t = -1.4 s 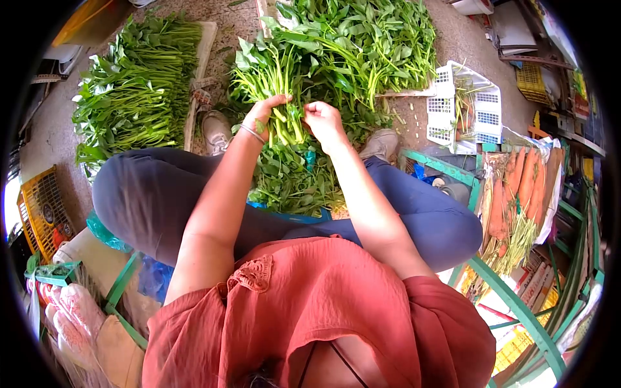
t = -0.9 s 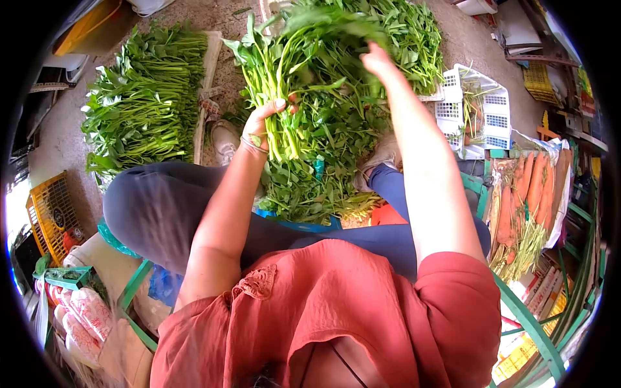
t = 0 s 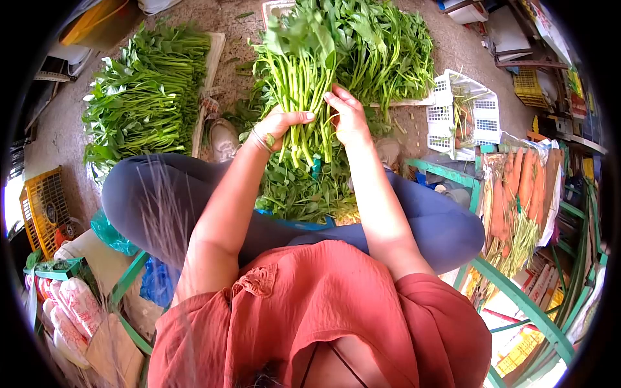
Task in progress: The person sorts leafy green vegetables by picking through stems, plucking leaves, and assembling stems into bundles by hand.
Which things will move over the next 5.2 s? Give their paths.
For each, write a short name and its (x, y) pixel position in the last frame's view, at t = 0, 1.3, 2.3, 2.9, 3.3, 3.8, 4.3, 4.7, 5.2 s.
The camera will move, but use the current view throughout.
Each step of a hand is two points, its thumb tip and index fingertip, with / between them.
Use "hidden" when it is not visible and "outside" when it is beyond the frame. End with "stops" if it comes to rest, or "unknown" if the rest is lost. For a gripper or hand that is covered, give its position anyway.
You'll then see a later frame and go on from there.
large bundle of leafy green stems: (299, 78) (308, 92) (291, 95) (300, 102) (283, 93) (277, 92) (287, 96) stops
small knife with teal handle: (316, 167) (316, 167) (316, 167) (316, 167) (316, 167) (317, 163) (331, 157) stops
left hand: (313, 115)/(317, 100) (312, 123)/(321, 125) (313, 123)/(314, 118) (323, 126)/(325, 125) (313, 100)/(319, 94) (312, 87)/(317, 83) (325, 85)/(329, 87) (327, 89)/(334, 94) (327, 98)/(331, 96)
right hand: (329, 95)/(325, 82) (323, 92)/(319, 97) (341, 73)/(341, 74) (322, 78)/(316, 82) (352, 96)/(337, 98) (311, 169)/(322, 172) (316, 158)/(321, 157) (320, 142)/(325, 143) (330, 145)/(341, 141)

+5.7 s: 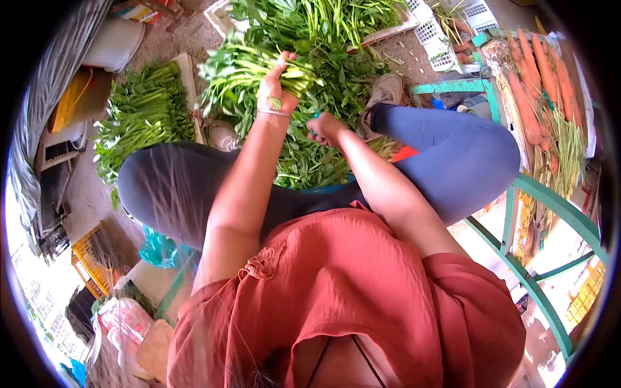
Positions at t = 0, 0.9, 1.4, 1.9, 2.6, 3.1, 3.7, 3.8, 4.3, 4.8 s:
large bundle of leafy green stems: (252, 70) (224, 68) (227, 51) (67, 104) (129, 191) (148, 163) (132, 168) (125, 167) hidden hidden
small knife with teal handle: (316, 116) (292, 121) stops
left hand: (282, 60)/(287, 50) (270, 68)/(277, 62) (278, 64)/(288, 55) (65, 141)/(91, 139) (135, 182)/(131, 203) (142, 156)/(142, 174) (131, 171)/(142, 172) (118, 170)/(124, 176) (219, 57)/(218, 57) (245, 82)/(242, 84)
right hand: (308, 123)/(309, 127) (314, 75)/(322, 77) (278, 86)/(277, 74) (113, 109)/(110, 86) (105, 152)/(104, 130) (284, 105)/(286, 95) (315, 106)/(318, 94) (319, 94)/(325, 88) (319, 62)/(318, 63) (312, 65)/(320, 65)

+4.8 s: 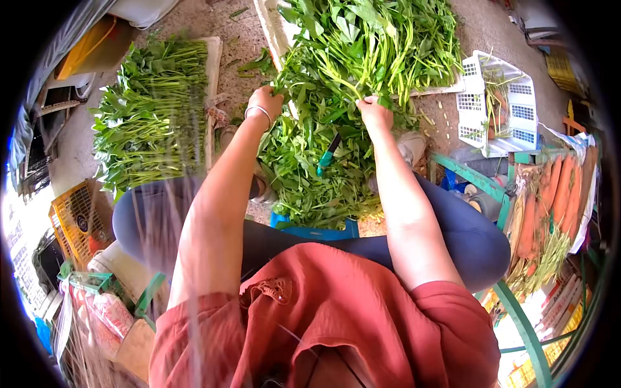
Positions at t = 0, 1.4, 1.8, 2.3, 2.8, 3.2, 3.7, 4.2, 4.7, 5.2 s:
small bundle of leafy green stems: (287, 82) (284, 124) (291, 114) (231, 92) (280, 105) (280, 102) (244, 103) (247, 100) (283, 95) (235, 101)
left hand: (282, 97)/(278, 95) (289, 138)/(290, 142) (292, 130)/(296, 137) (227, 111)/(249, 122) (303, 131)/(295, 127) (302, 133)/(292, 124) (271, 119)/(263, 117) (270, 116)/(267, 118) (307, 127)/(295, 119) (260, 112)/(260, 112)
right hand: (359, 104)/(366, 105) (312, 170)/(316, 172) (309, 138)/(313, 125) (322, 132)/(320, 130) (301, 113)/(300, 112) (294, 115)/(315, 101) (316, 135)/(323, 131) (326, 91)/(321, 93) (304, 152)/(306, 155) (349, 118)/(350, 122)

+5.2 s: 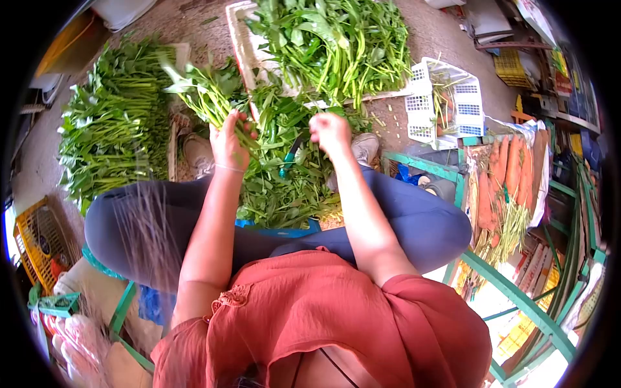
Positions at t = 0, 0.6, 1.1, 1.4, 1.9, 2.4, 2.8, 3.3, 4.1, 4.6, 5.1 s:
small bundle of leafy green stems: (212, 99) (233, 93) (248, 95) (261, 94) (260, 101) (252, 104) (245, 97) (246, 102) (247, 104) (252, 103) (237, 98)
left hand: (235, 110)/(233, 111) (251, 111)/(250, 114) (272, 112)/(267, 113) (281, 121)/(278, 113) (268, 124)/(284, 113) (275, 125)/(276, 121) (267, 117)/(266, 121) (271, 117)/(267, 118) (271, 120)/(273, 111) (271, 121)/(271, 113) (262, 119)/(256, 111)
right hand: (312, 119)/(313, 123) (338, 72)/(343, 77) (294, 117)/(300, 112) (270, 142)/(281, 129) (298, 103)/(303, 88) (280, 133)/(279, 132) (339, 81)/(350, 85) (332, 97)/(333, 97) (279, 134)/(285, 132) (325, 135)/(319, 136) (292, 151)/(296, 155)

